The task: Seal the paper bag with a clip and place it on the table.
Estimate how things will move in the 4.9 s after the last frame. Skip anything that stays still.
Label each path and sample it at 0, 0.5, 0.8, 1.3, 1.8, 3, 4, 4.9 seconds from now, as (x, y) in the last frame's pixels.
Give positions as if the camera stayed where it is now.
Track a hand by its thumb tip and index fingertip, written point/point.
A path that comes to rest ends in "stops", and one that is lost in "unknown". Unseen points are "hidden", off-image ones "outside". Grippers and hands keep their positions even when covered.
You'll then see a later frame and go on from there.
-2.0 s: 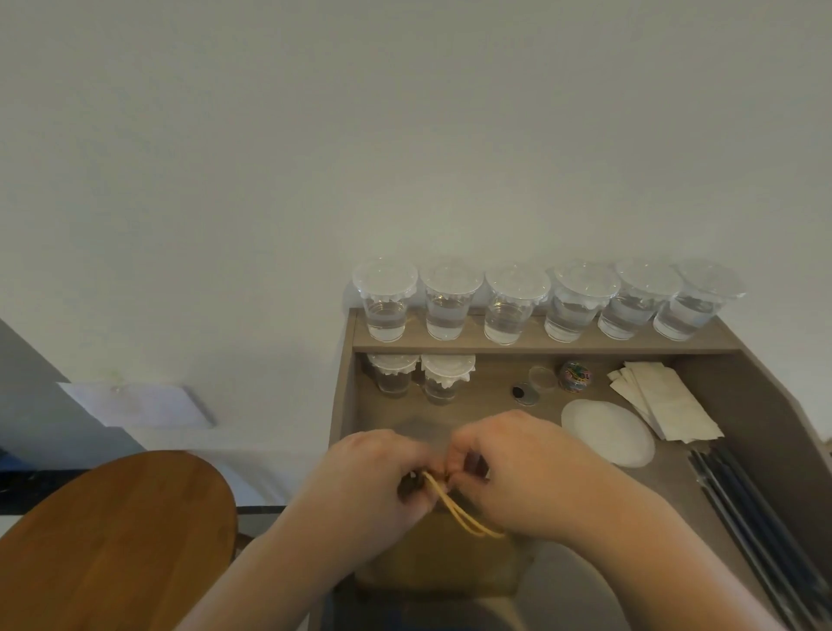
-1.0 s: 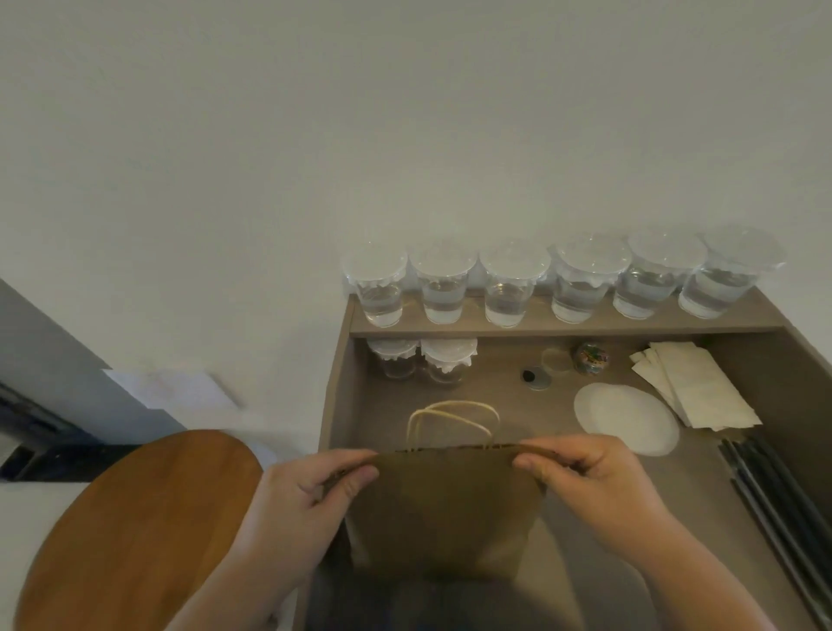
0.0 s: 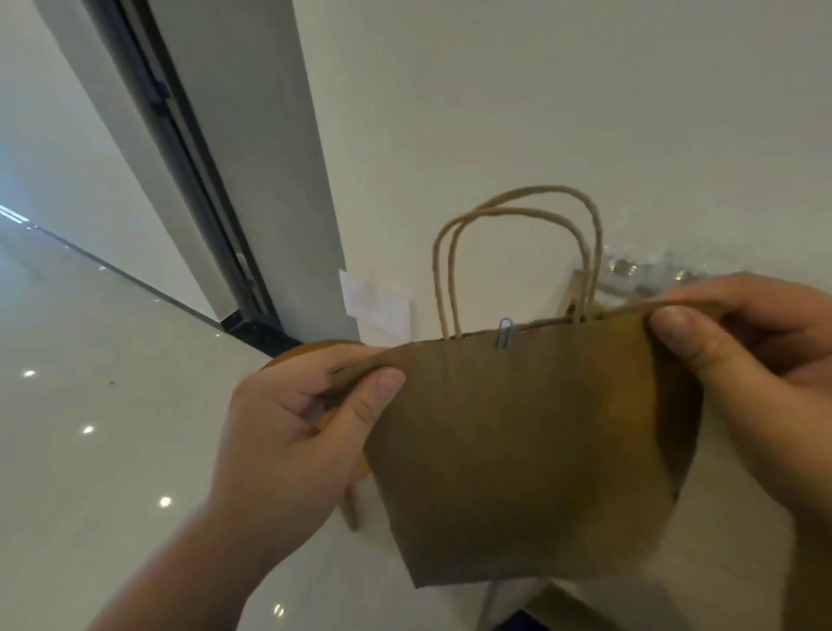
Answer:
brown paper bag with handles: (304, 493) outside (42, 496) (219, 374) (253, 334) (284, 305) (271, 276) (243, 300)
small blue paper clip: hidden (72, 444) (99, 429) hidden hidden hidden hidden hidden

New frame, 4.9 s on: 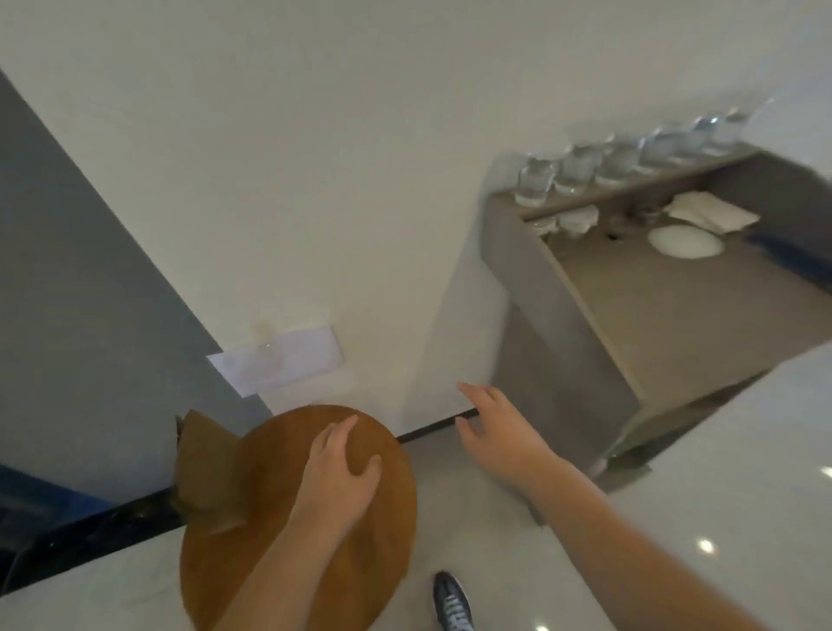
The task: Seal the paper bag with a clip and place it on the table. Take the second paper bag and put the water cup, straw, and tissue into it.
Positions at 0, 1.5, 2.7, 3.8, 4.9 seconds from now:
brown paper bag with handles: hidden (699, 409) (635, 419) (703, 434) outside
left hand: (376, 451)/(353, 411) (720, 469)/(686, 439) (662, 457)/(633, 432) (647, 440)/(667, 445) outside
right hand: (459, 417)/(461, 384) (730, 445)/(716, 425) (658, 421)/(652, 406) (755, 442)/(755, 439) outside

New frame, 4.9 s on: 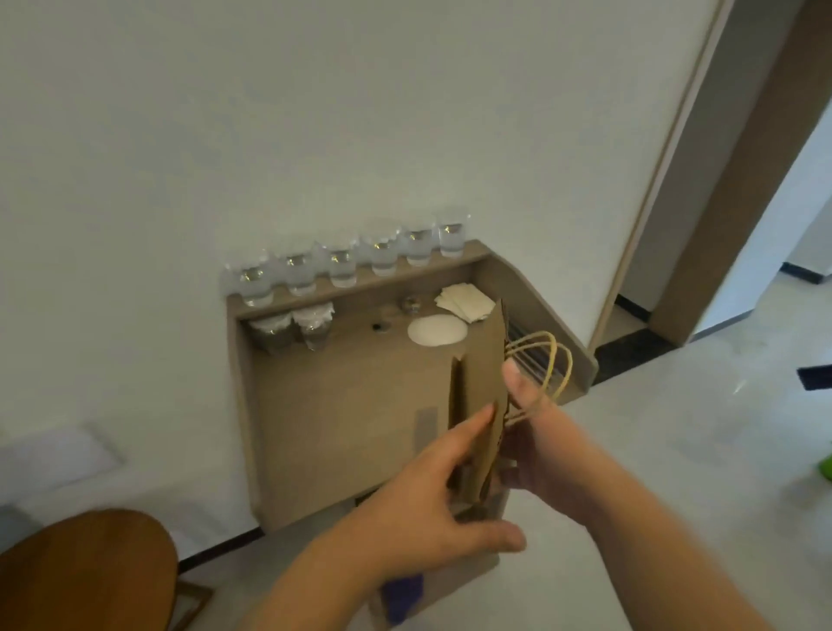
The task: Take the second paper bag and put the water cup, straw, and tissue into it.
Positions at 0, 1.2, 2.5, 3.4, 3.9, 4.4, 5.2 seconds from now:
brown paper bag with handles: (481, 410) (534, 379) (403, 399) (323, 379) (323, 344) (327, 334) (324, 337)
left hand: (521, 531)/(496, 401) (558, 375)/(564, 373) (309, 445)/(288, 356) (318, 358)/(302, 321) (277, 344)/(274, 301) (278, 333)/(271, 308) (269, 333)/(265, 301)
right hand: (502, 365)/(466, 414) (547, 428)/(543, 395) (390, 319)/(393, 324) (301, 320)/(298, 328) (312, 263)/(278, 267) (206, 253)/(238, 248) (227, 267)/(237, 253)

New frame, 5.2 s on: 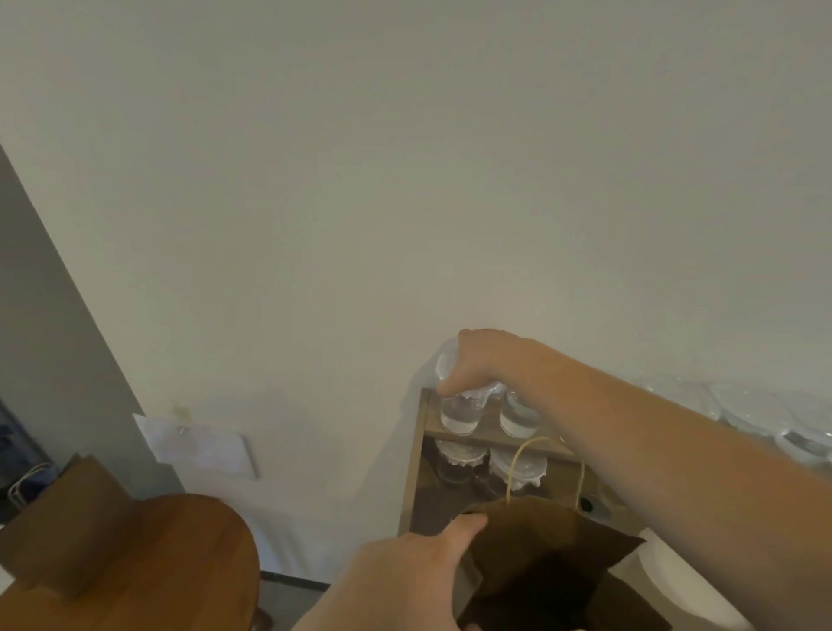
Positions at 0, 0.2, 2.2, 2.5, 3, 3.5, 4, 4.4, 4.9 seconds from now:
brown paper bag with handles: (546, 572) (546, 574) (554, 617) (525, 613) (508, 611) stops
clear lidded water cup: (463, 394) (462, 373) hidden (516, 612) stops
left hand: (485, 580)/(490, 494) (482, 600)/(494, 498) (495, 623)/(511, 497) (507, 587)/(514, 495) (586, 515)/(608, 483) (729, 550)/(735, 517) (789, 611)/(788, 558) (782, 603)/(783, 573) (777, 597)/(787, 576)
right hand: (450, 392)/(465, 367) (447, 370)/(469, 329) outside/(494, 592) (509, 561)/(540, 585) (673, 556)/(737, 573) outside outside outside outside

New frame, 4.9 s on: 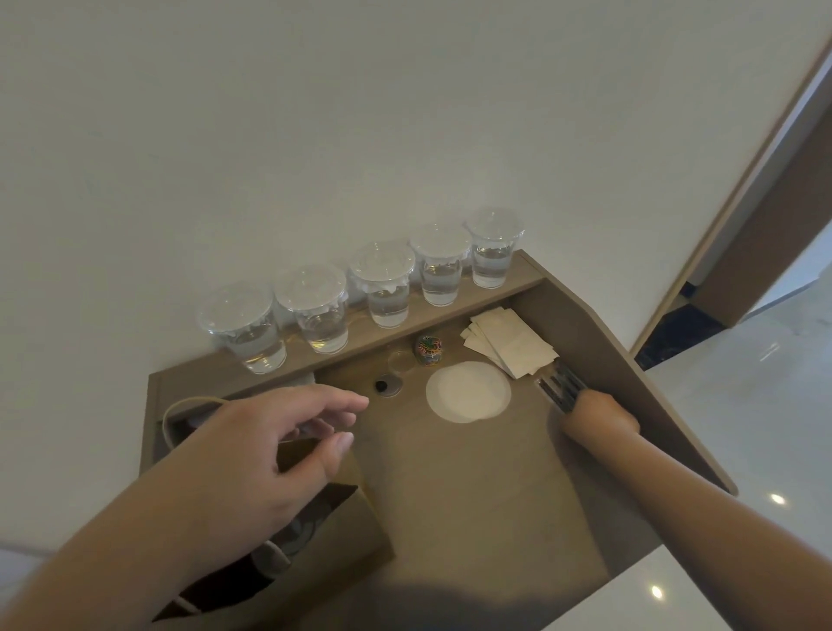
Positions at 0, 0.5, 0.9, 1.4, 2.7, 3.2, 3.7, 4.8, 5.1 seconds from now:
black wrapped straw: (562, 388) (511, 366) (216, 444) hidden hidden hidden hidden hidden hidden
white folded tissue: (519, 341) (519, 341) (519, 341) (519, 341) (505, 327) (508, 330) (449, 381) (205, 525) hidden
left hand: (350, 438)/(379, 406) (280, 408)/(318, 398) (179, 506)/(204, 485) (107, 525)/(131, 451) (307, 423)/(330, 394) (313, 422)/(339, 391) (286, 454)/(297, 420) (191, 534)/(189, 522) (185, 546)/(206, 512)
right hand: (580, 420)/(579, 422) (503, 320)/(511, 329) (214, 421)/(212, 424) (167, 500)/(168, 441) (490, 351)/(504, 344) (516, 337)/(512, 332) (470, 364)/(464, 381) (232, 514)/(252, 502) (235, 530)/(236, 521)

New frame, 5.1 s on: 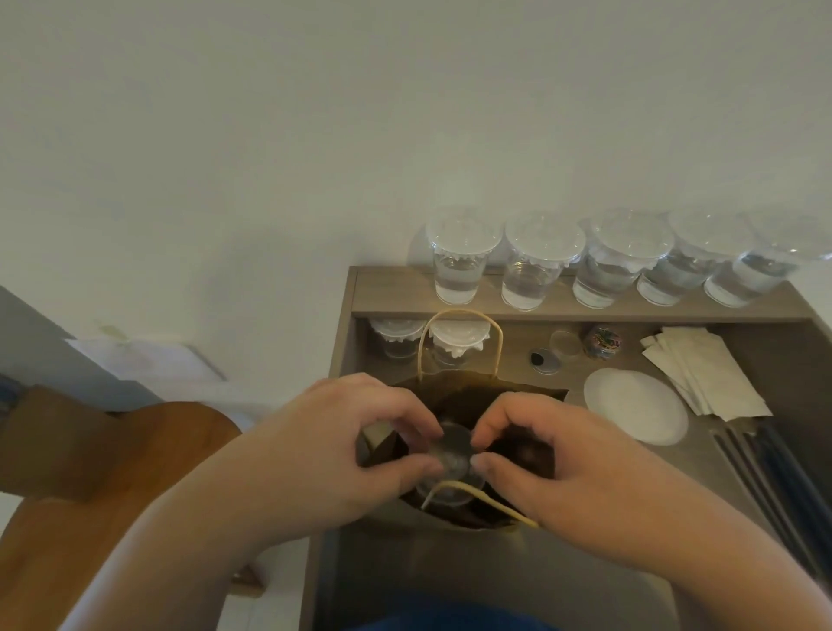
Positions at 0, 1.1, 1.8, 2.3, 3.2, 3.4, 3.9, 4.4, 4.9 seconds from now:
brown paper bag with handles: (455, 466) (447, 463) (450, 472) (460, 491) (504, 506) (505, 509) stops
left hand: (444, 459)/(448, 431) (403, 480)/(389, 466) (408, 451)/(407, 442) (421, 462)/(418, 444) (522, 487)/(552, 470) (518, 486)/(546, 465) (514, 488)/(545, 461) (525, 484)/(562, 455) (517, 488)/(546, 466)
right hand: (472, 461)/(472, 452) (523, 470)/(533, 441) (522, 442)/(515, 440) (536, 445)/(526, 441) (627, 367)/(616, 361) (611, 349)/(606, 346) (600, 337)/(598, 337) (605, 338)/(607, 345) (616, 344)/(619, 353)

